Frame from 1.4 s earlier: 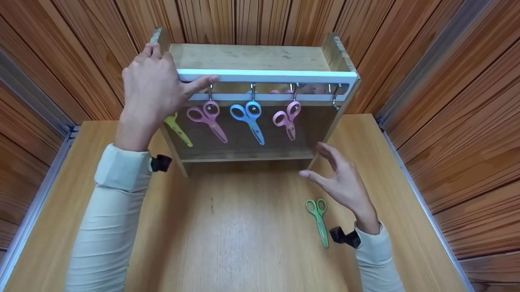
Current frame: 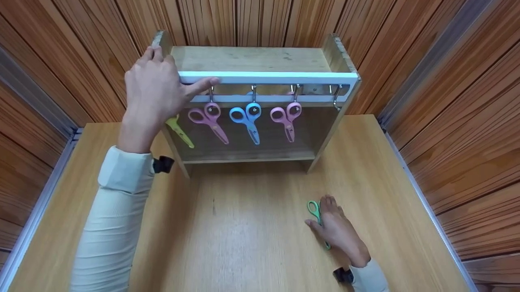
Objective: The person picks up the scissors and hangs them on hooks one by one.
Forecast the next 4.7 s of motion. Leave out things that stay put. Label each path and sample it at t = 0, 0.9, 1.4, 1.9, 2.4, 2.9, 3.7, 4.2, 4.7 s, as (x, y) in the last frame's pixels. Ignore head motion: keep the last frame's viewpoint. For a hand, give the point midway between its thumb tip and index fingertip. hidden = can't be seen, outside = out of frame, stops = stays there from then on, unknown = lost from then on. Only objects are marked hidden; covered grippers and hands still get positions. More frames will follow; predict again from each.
green scissors: (320, 221) (316, 220) (315, 216) (322, 203) (322, 178) (319, 164) (330, 133) (329, 125) (328, 125)
right hand: (320, 209) (322, 210) (321, 210) (322, 202) (317, 178) (315, 160) (324, 131) (322, 124) (322, 122)

